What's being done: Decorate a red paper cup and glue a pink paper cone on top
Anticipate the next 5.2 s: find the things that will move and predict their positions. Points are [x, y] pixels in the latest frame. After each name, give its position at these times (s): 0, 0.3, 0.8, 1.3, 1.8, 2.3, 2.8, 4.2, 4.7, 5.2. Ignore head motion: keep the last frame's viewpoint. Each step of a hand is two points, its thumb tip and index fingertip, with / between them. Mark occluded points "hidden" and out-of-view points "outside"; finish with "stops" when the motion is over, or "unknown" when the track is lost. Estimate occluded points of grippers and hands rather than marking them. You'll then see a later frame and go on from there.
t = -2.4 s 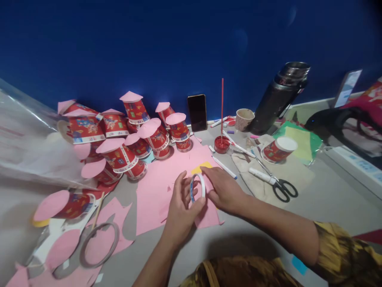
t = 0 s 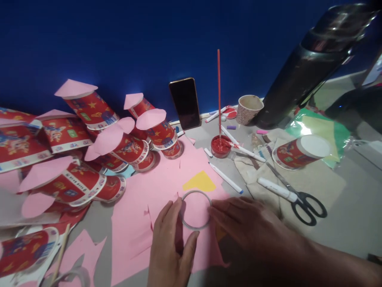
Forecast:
left hand: [190, 228]/[179, 202] [191, 229]/[180, 202] [177, 229]/[159, 207] [198, 249]/[203, 245] [194, 253]/[184, 246] [183, 251]/[186, 251] [179, 253]/[181, 231] [179, 245]/[186, 228] [188, 249]/[197, 231] [188, 249]/[201, 232]
right hand: [222, 228]/[209, 214] [224, 233]/[210, 215] [230, 220]/[212, 217] [224, 226]/[211, 218] [220, 229]/[211, 221] [222, 228]/[211, 220] [222, 226]/[210, 219] [226, 223]/[211, 213] [224, 227]/[212, 213] [223, 226]/[212, 214]

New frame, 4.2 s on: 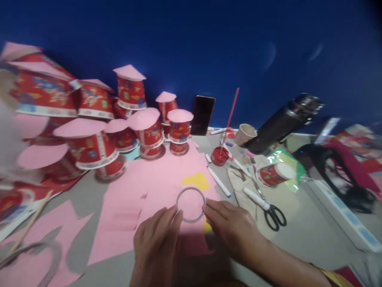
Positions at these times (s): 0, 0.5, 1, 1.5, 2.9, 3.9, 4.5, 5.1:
left hand: [171, 230]/[183, 213] [177, 236]/[189, 221] [174, 239]/[190, 224] [182, 233]/[194, 224] [186, 236]/[197, 222] [181, 244]/[197, 223] [183, 238]/[196, 221] [181, 238]/[198, 223]
right hand: [215, 218]/[202, 208] [212, 222]/[203, 208] [211, 222]/[203, 210] [219, 212]/[220, 218] [255, 222]/[244, 220] [232, 224]/[234, 231] [227, 205]/[233, 211] [251, 218]/[254, 228]

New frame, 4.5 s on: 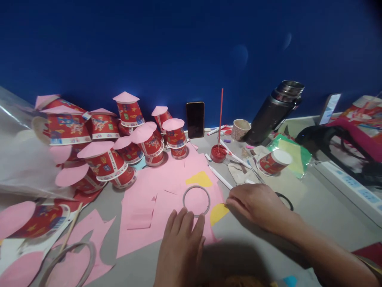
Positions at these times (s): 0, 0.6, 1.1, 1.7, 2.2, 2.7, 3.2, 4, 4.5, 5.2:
white marker with blue end: [220, 178] [220, 178] [216, 173] [229, 178] [217, 192] [217, 192] [218, 191] [222, 185] [208, 197] [200, 196]
right hand: [229, 198]/[236, 203] [252, 207]/[259, 217] [224, 184]/[227, 178] [229, 191]/[222, 186] [221, 209]/[215, 208] [225, 207]/[217, 204] [227, 204]/[218, 203] [228, 205]/[217, 194] [202, 197]/[203, 200] [191, 199]/[194, 200]

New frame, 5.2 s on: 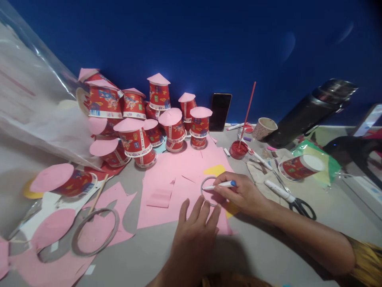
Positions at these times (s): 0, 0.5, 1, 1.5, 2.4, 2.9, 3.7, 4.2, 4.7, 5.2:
small tape roll: [211, 190] [212, 190] [212, 190] [214, 190] [212, 190] [212, 191] [213, 191] [213, 189] [174, 178] [166, 177]
small pink paper piece: [215, 203] [215, 203] [215, 203] [215, 203] [215, 203] [215, 203] [215, 203] [215, 203] [215, 203] [209, 182]
white marker with blue end: [220, 186] [225, 185] [226, 179] [223, 177] [217, 182] [216, 177] [265, 191] [242, 179] [257, 172] [257, 169]
left hand: [213, 220]/[217, 207] [213, 219]/[218, 207] [213, 222]/[218, 208] [212, 222]/[218, 207] [211, 221]/[216, 207] [211, 222]/[217, 207] [211, 209]/[217, 196] [215, 198]/[216, 171] [189, 181]/[179, 160] [222, 189]/[213, 173]
right hand: [213, 187]/[214, 189] [218, 186]/[218, 187] [218, 181]/[228, 183] [216, 178]/[225, 183] [211, 179]/[216, 189] [210, 173]/[213, 178] [258, 193]/[253, 187] [234, 191]/[235, 182] [249, 179]/[248, 176] [247, 181]/[246, 171]

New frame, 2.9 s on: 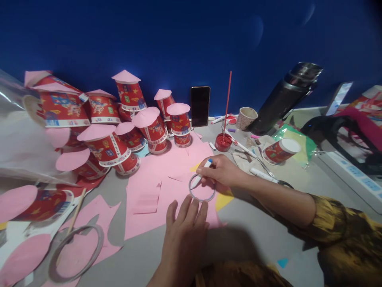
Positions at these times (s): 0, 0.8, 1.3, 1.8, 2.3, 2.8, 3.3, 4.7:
small tape roll: [202, 187] [198, 188] [197, 187] [155, 182] [146, 183] stops
small pink paper piece: [206, 200] [206, 200] [206, 200] [206, 200] [197, 179] [184, 168] [188, 171] [187, 188]
white marker with blue end: [201, 174] [242, 181] [225, 172] [236, 163] [235, 160] [211, 156] [213, 157] [215, 165]
black-handled scissors: [278, 182] [278, 182] [278, 182] [278, 182] [278, 182] [278, 182] [278, 182] [298, 192]
left hand: [202, 218]/[207, 203] [200, 207]/[204, 193] [204, 194]/[201, 167] [174, 182]/[160, 163] [206, 186]/[198, 171] [194, 169]/[183, 153] [196, 172]/[185, 156] [189, 171]/[178, 178]
right hand: [194, 171]/[199, 176] [241, 184]/[236, 179] [221, 184]/[222, 175] [233, 171]/[233, 168] [232, 173]/[230, 164] [208, 177]/[210, 164] [215, 169]/[215, 169] [291, 204]/[278, 202]

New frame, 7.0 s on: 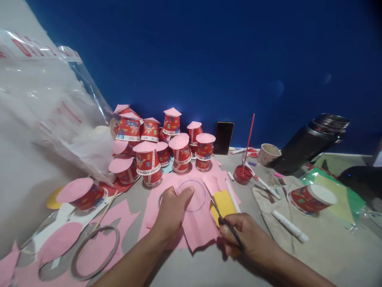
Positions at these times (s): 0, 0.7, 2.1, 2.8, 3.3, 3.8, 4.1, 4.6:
small pink paper piece: [197, 210] [197, 211] [193, 217] [190, 222] [189, 225] [187, 228] [187, 230] [185, 233]
black-handled scissors: [221, 218] [222, 220] [223, 221] [222, 225] [222, 227] [223, 228] [223, 230] [222, 233]
left hand: [197, 187]/[188, 197] [199, 187]/[187, 192] [203, 191]/[202, 193] [199, 191]/[197, 193] [200, 194]/[196, 196] unknown
right hand: [216, 231]/[226, 247] [216, 232]/[231, 251] [221, 233]/[233, 255] [218, 238]/[232, 256] [219, 247]/[230, 257] [219, 244]/[232, 258] [220, 246]/[235, 261] [220, 249]/[233, 262]

